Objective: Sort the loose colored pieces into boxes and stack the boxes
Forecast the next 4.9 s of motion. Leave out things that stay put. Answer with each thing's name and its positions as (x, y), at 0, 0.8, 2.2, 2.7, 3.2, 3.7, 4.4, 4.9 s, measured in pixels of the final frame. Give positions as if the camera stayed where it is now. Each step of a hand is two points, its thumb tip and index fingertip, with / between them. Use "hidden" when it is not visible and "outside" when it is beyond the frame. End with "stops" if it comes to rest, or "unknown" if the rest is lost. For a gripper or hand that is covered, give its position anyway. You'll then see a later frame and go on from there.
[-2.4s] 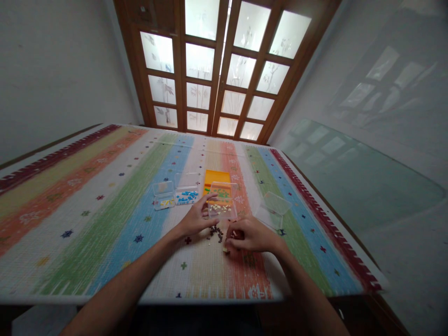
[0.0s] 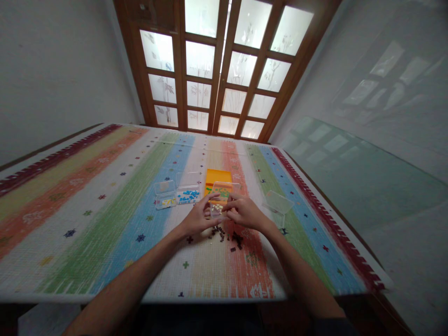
clear hinged box with cream pieces: (223, 203) (227, 204) (227, 203) (231, 202) (233, 202) (232, 201) (237, 202) (243, 202)
right hand: (229, 212)/(222, 213) (215, 243)/(216, 244) (228, 207)/(224, 207) (229, 214)/(226, 206) (226, 224)/(226, 206) (228, 226)/(226, 209) (233, 221)/(232, 201) (235, 219)/(235, 202)

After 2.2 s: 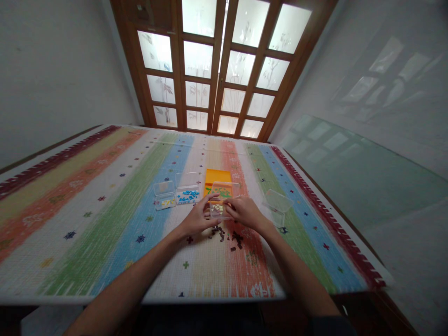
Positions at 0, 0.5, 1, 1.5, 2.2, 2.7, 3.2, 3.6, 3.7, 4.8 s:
clear hinged box with cream pieces: (223, 203) (227, 202) (230, 201) (229, 201) (233, 202) (239, 202) (258, 192) (255, 195) (254, 195) (254, 190)
left hand: (221, 223)/(219, 198) (221, 222)/(219, 196) (222, 222)/(220, 197) (221, 222)/(220, 196) (221, 220)/(218, 194) (223, 222)/(220, 196) (217, 208)/(214, 210) (218, 212)/(216, 215) (218, 212)/(216, 215) (211, 203)/(210, 205)
right hand: (228, 207)/(224, 206) (229, 214)/(225, 206) (225, 224)/(225, 206) (228, 225)/(226, 209) (233, 220)/(231, 200) (234, 219)/(234, 202) (255, 207)/(259, 195) (252, 209)/(254, 196) (252, 209)/(253, 196) (232, 236)/(228, 237)

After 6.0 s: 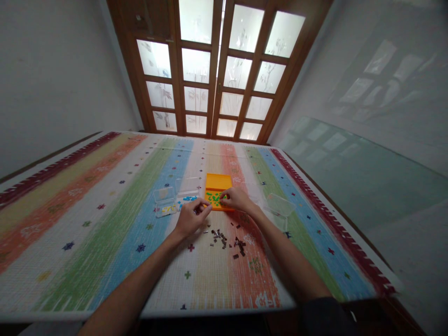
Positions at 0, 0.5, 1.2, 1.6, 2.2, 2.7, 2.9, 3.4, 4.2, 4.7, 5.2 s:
clear hinged box for brown pieces: (279, 212) (279, 212) (279, 212) (279, 212) (279, 212) (279, 213) (281, 215) (293, 217) (284, 215) (233, 212) (213, 198)
left hand: (210, 207)/(210, 209) (210, 207)/(210, 209) (211, 207)/(211, 209) (211, 207)/(211, 210) (211, 208)/(211, 210) (213, 215)/(214, 218) (214, 220)/(215, 223) (213, 216)/(216, 222) (218, 217)/(222, 206) (225, 227)/(222, 194) (212, 215)/(204, 189)
right hand: (223, 201)/(220, 200) (222, 200)/(219, 200) (227, 202)/(220, 201) (227, 203)/(220, 202) (234, 202)/(230, 201) (280, 224)/(278, 222) (281, 230)/(281, 233) (290, 230)/(289, 235) (283, 229)/(281, 234) (241, 220)/(241, 224) (239, 223)/(238, 220)

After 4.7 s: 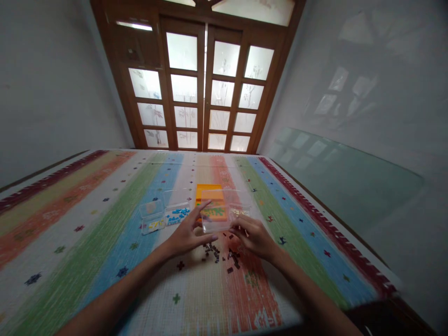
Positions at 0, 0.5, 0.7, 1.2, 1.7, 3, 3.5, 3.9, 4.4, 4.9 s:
clear hinged box for brown pieces: (216, 215) (198, 205) (198, 205) (198, 205) (199, 206) (206, 218) (204, 221) (203, 220) (192, 208) (190, 210)
left hand: (215, 237)/(212, 203) (201, 225)/(193, 199) (199, 226)/(190, 200) (200, 226)/(191, 201) (201, 226)/(192, 202) (207, 236)/(201, 209) (208, 238)/(201, 208) (208, 238)/(200, 208) (199, 226)/(187, 201) (199, 227)/(188, 202)
right hand: (232, 228)/(233, 233) (231, 233)/(230, 229) (233, 240)/(228, 237) (226, 238)/(227, 236) (229, 236)/(225, 237) (218, 224)/(217, 223) (209, 225)/(209, 223) (212, 226)/(215, 226) (218, 235)/(215, 238) (215, 240)/(211, 242)

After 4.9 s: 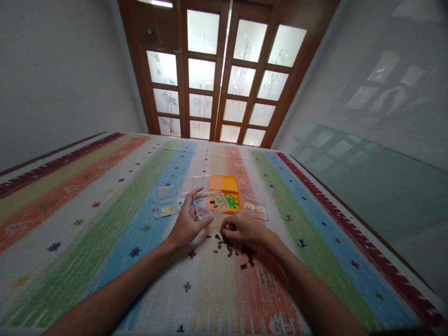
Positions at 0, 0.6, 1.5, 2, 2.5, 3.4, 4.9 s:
clear hinged box for brown pieces: (208, 198) (222, 212) (210, 198) (214, 202) (224, 217) (212, 197) (221, 214)
left hand: (213, 217)/(202, 190) (222, 232)/(217, 200) (216, 220)/(206, 192) (218, 223)/(210, 195) (228, 240)/(225, 208) (216, 220)/(206, 192) (223, 234)/(218, 198)
right hand: (227, 232)/(223, 234) (232, 216)/(229, 217) (219, 239)/(215, 240) (225, 226)/(223, 226) (224, 224)/(221, 224) (213, 240)/(209, 240) (232, 224)/(221, 218)

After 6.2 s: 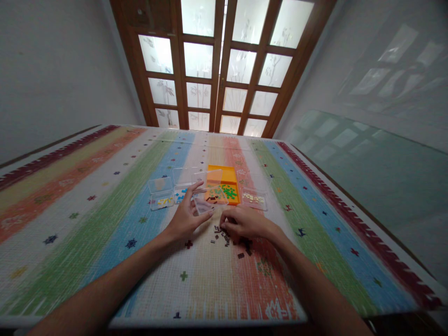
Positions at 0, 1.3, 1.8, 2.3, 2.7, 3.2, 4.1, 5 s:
clear hinged box for brown pieces: (207, 191) (206, 191) (207, 191) (205, 190) (204, 190) (209, 195) (216, 206) (205, 190)
left hand: (213, 212)/(205, 184) (213, 212)/(203, 183) (213, 212)/(204, 183) (213, 212)/(203, 183) (211, 210)/(201, 181) (215, 214)/(206, 186) (223, 225)/(215, 192) (212, 210)/(202, 182)
right hand: (227, 226)/(223, 229) (226, 232)/(222, 235) (230, 219)/(227, 221) (225, 224)/(219, 226) (224, 224)/(217, 229) (223, 216)/(222, 219) (219, 206)/(215, 207) (221, 226)/(215, 230)

